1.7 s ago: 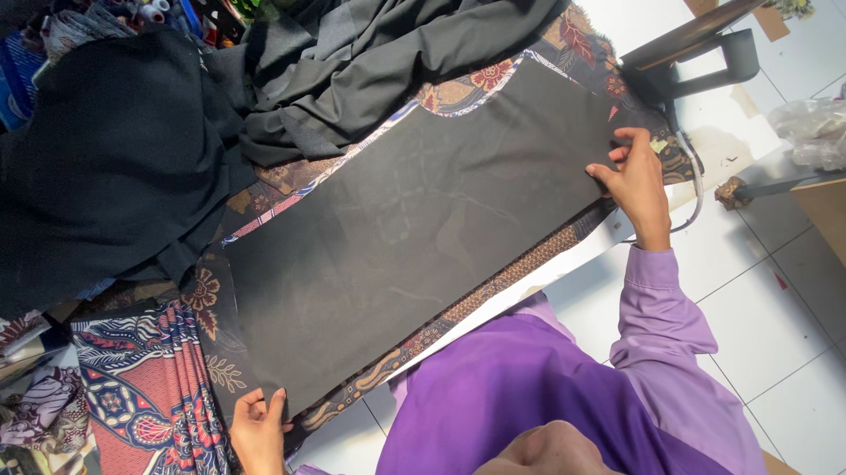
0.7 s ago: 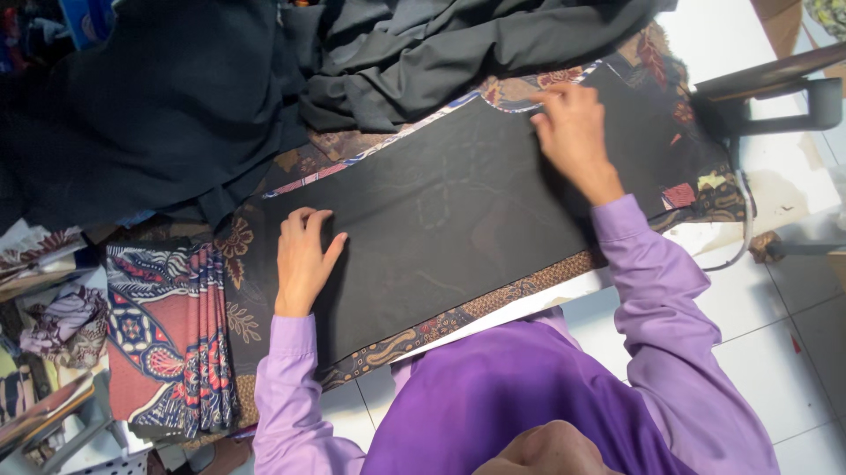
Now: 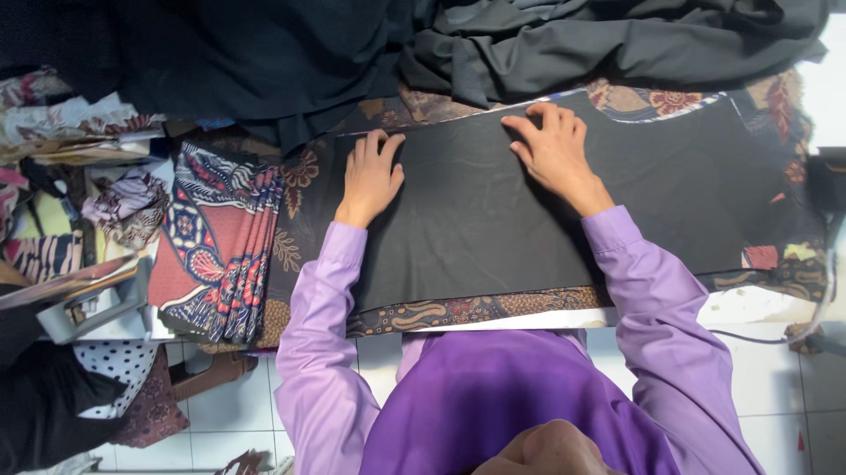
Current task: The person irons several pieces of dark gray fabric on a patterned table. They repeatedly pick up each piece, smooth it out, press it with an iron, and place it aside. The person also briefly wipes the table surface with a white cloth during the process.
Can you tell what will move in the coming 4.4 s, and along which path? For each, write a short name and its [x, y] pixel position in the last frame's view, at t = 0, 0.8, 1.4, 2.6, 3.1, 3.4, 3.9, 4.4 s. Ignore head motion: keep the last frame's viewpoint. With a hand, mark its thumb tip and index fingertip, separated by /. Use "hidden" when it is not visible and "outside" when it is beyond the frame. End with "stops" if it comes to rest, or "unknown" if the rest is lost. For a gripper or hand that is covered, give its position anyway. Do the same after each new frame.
clothes iron: [833, 178] [833, 178] [833, 178] [833, 178] [776, 167] [761, 165] [718, 183] [723, 197]
dark gray fabric panel: [509, 205] [561, 189] [576, 180] [575, 193] stops
left hand: [399, 169]/[400, 139] [414, 202]/[409, 158] [415, 195]/[410, 150] [448, 208]/[448, 165] stops
right hand: [512, 149]/[505, 124] [670, 146]/[699, 113] [672, 155]/[705, 124] outside [768, 139]/[832, 145] [753, 137]/[813, 140] [725, 154]/[780, 161] [718, 173]/[768, 175]

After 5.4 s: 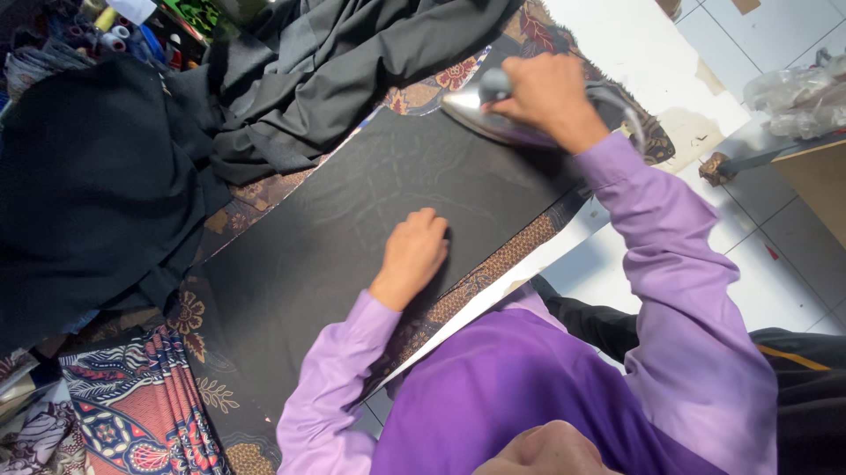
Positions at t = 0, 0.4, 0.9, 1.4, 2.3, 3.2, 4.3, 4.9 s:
clothes iron: [513, 112] [517, 93] [645, 5] [619, 20] stops
dark gray fabric panel: [377, 224] [377, 224] [412, 212] [414, 210] [327, 329] [174, 431] hidden hidden
pink and navy batik panel: hidden hidden hidden hidden [309, 212] [286, 334] outside [114, 467]
left hand: [444, 245]/[441, 229] [548, 208]/[547, 190] [586, 165]/[582, 157] [585, 149]/[573, 152] [269, 279]/[225, 278] [396, 358]/[321, 348] outside outside
right hand: [486, 110]/[521, 81] [490, 95]/[518, 62] outside [660, 74]/[687, 62] [497, 132]/[502, 105] [306, 296]/[290, 282] [90, 410]/[61, 425] [215, 405]/[161, 403]

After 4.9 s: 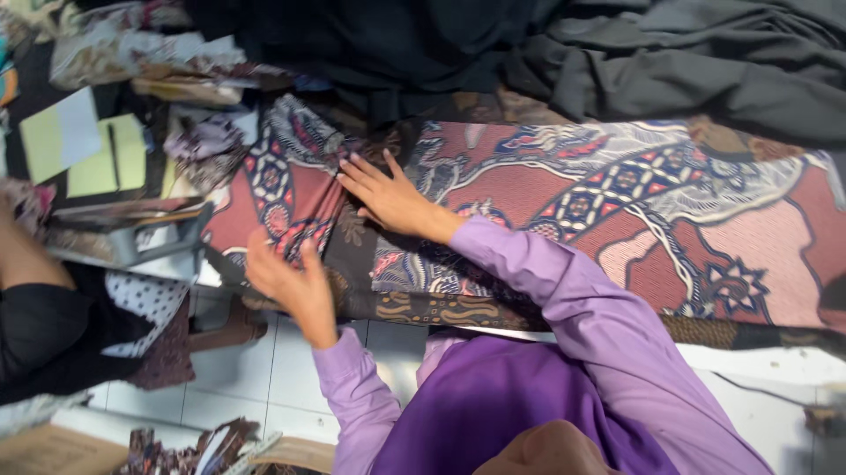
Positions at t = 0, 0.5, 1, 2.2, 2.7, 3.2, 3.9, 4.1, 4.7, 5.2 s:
pink and navy batik panel: [284, 185] [308, 195] stops
dark gray fabric panel: hidden hidden hidden hidden hidden [776, 65] [625, 226] [575, 217] [702, 231] [700, 153]
left hand: [309, 239]/[261, 230] [495, 180]/[495, 128] [540, 260]/[551, 212] [428, 244]/[425, 219] [588, 151]/[588, 63] [574, 32]/[595, 8] [515, 190]/[523, 148] [557, 273]/[570, 251] [491, 192]/[507, 189] [373, 100]/[385, 78]
right hand: [361, 213]/[340, 176] [629, 189]/[659, 161] [564, 268]/[588, 230] unknown

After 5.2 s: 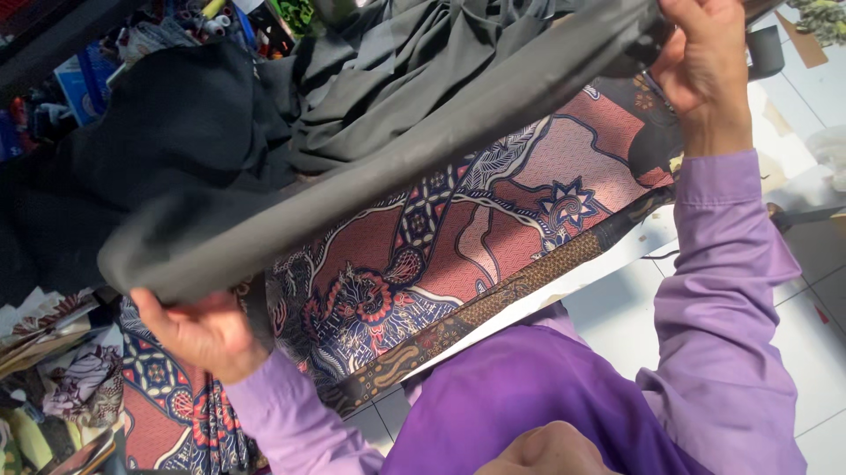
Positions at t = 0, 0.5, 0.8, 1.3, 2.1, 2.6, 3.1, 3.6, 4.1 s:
dark gray fabric panel: [410, 158] [435, 198] [440, 214] [446, 230] [450, 228] [456, 228] [450, 235] [464, 225] [460, 224]
left hand: [145, 296]/[150, 269] [274, 350]/[255, 342] [308, 361]/[297, 354] [311, 376]/[294, 373] [351, 284]/[337, 264] [361, 280]/[337, 249] [347, 252]/[338, 228] [379, 246]/[365, 211] [386, 258]/[369, 215]
right hand: outside [618, 123]/[627, 98] [620, 135]/[661, 104] [620, 177]/[667, 132] [557, 116]/[558, 88] [541, 169]/[537, 134] [527, 192]/[525, 157] [543, 193]/[544, 157] [692, 117]/[753, 97]

